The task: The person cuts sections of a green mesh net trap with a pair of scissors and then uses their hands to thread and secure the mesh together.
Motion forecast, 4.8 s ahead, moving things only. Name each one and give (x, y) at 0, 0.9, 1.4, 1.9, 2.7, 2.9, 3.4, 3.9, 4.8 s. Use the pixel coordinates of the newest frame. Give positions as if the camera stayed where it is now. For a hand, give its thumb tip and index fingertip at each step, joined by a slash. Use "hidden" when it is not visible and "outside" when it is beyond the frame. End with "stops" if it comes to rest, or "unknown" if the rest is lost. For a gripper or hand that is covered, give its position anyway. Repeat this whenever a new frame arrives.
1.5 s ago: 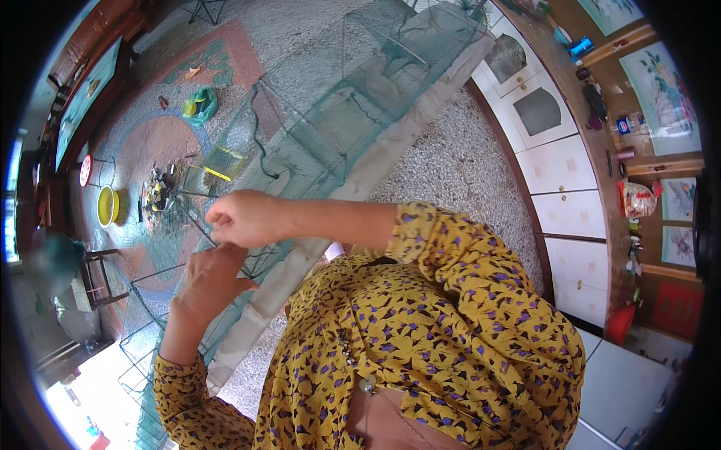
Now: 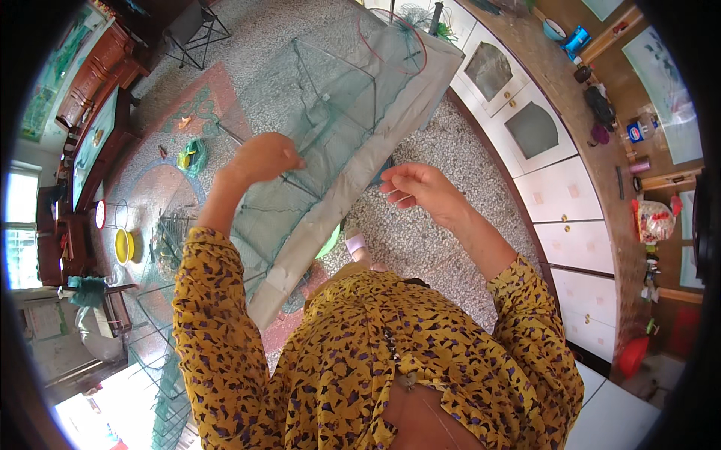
green mesh net trap: (231, 242) (269, 273) (262, 285) (255, 292) (253, 304) (255, 297) (261, 288) (263, 307) (275, 244)
left hand: (302, 165)/(288, 164) (313, 230)/(311, 223) (317, 246)/(325, 225) (315, 224)/(323, 195) (254, 246)/(230, 239) (257, 237)/(229, 226) (265, 232)/(243, 220) (240, 268)/(224, 252) (326, 290)/(324, 273)
right hand: (393, 181)/(383, 180) (367, 233)/(359, 221) (351, 245)/(340, 234) (318, 157)/(306, 169) (249, 149)/(241, 151) (222, 176)/(215, 161) (246, 177)/(235, 175) (248, 164)/(232, 165) (245, 241)/(254, 255)

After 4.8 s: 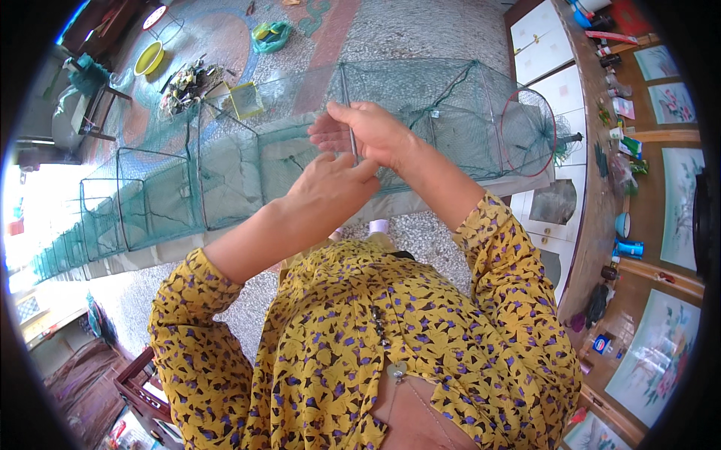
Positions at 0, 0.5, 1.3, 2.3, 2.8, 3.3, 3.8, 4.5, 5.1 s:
green mesh net trap: (299, 146) (61, 205) stops
black smartphone: hidden hidden hidden hidden hidden hidden (118, 439) (140, 438) (139, 438)
left hand: (349, 204)/(366, 188) (348, 206)/(383, 178) (343, 299)/(363, 298) (236, 317)/(253, 314) (180, 357)/(193, 352) (155, 367)/(167, 367) (107, 331)/(114, 331) (102, 345)/(108, 342) (106, 352)/(113, 349)
right hand: (328, 102)/(317, 120) (472, 204)/(466, 190) (391, 343)/(390, 340) (274, 372)/(274, 370) (254, 384)/(254, 382) (223, 391)/(220, 389) (158, 362)/(163, 362) (157, 446)/(149, 443) (156, 437)/(150, 440)

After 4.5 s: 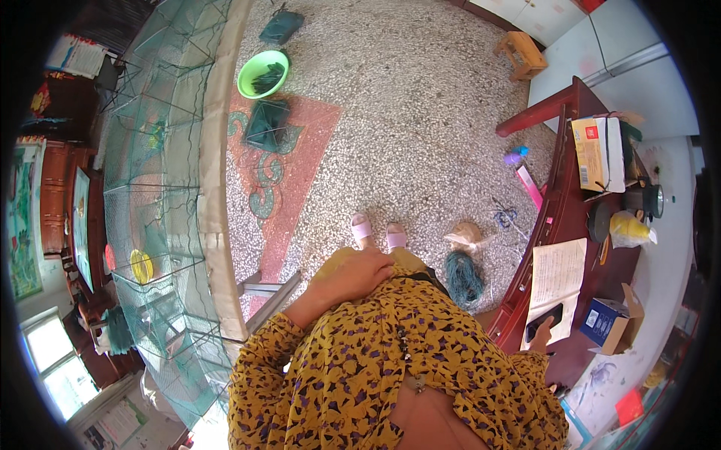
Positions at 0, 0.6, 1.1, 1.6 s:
black smartphone: (544, 322) (544, 321) (543, 321) (565, 289)
left hand: (389, 273)/(389, 266) (403, 273)/(401, 264) (399, 264)/(398, 256) (406, 242)/(406, 236)
right hand: (552, 314)/(546, 333) (540, 312)/(542, 329) (539, 312)/(538, 330) (565, 287)/(555, 290)

